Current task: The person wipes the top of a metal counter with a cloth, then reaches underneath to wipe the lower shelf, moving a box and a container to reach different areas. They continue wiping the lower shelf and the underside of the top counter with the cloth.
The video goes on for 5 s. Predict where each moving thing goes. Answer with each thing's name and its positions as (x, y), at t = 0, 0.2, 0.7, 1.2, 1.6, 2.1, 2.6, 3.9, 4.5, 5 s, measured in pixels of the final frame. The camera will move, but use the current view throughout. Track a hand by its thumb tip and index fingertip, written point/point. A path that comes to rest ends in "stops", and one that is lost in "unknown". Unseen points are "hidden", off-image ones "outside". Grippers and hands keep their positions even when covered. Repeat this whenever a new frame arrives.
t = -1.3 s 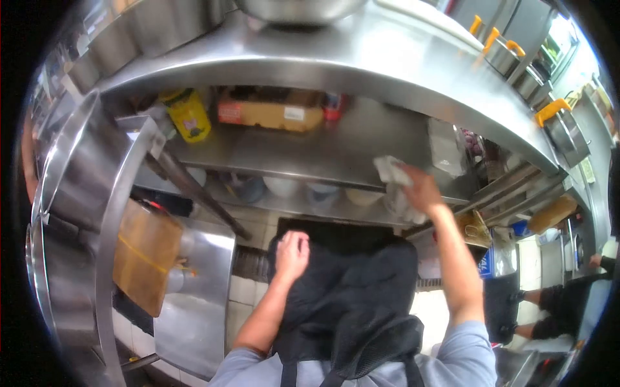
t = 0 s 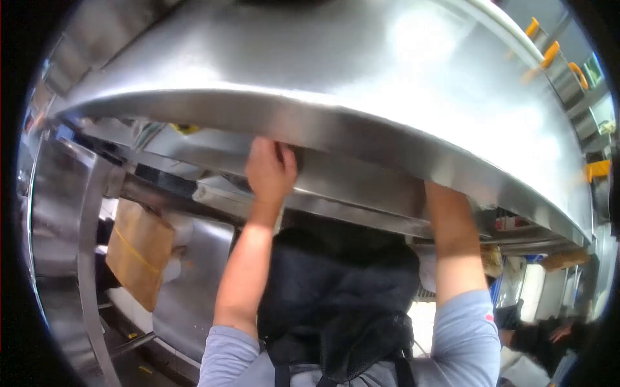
white wiping cloth: hidden hidden (402, 157) (397, 162) (475, 175) (488, 177) (448, 225) (347, 181) (221, 148) (353, 187)
translucent white plastic container: (491, 193) (491, 193) (491, 193) (494, 195) (484, 180) (468, 157) (502, 190) (482, 190) stops
left hand: (284, 149)/(279, 141) (284, 150)/(279, 144) (286, 147)/(281, 136) (478, 196)/(483, 176) (446, 144)/(439, 123) (463, 152)/(454, 135) (491, 198)/(486, 183) (322, 286)/(313, 257) (317, 285)/(307, 259) (324, 280)/(318, 256)
right hand: (384, 126)/(393, 112) (395, 154)/(402, 137) (388, 144)/(397, 130) (377, 178)/(385, 147) (453, 145)/(459, 133) (481, 176)/(494, 172) (421, 216)/(446, 203) (336, 202)/(344, 169) (209, 165)/(205, 148) (341, 212)/(345, 177)

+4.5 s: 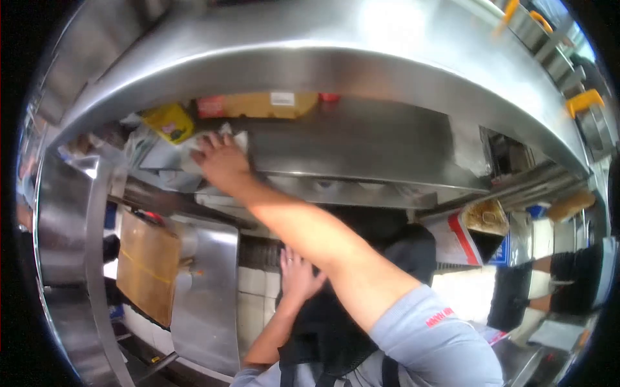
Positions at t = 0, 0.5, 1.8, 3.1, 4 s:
white wiping cloth: (213, 150) (343, 162) (245, 185) (436, 5) (564, 111)
left hand: (328, 270)/(313, 246) (333, 264)/(323, 240) (336, 266)/(325, 241) (338, 254)/(330, 231) (339, 253)/(329, 229)
right hand: (204, 168)/(198, 153) (336, 188)/(333, 153) (258, 199)/(236, 182) (471, 39)/outside (562, 127)/(567, 131)

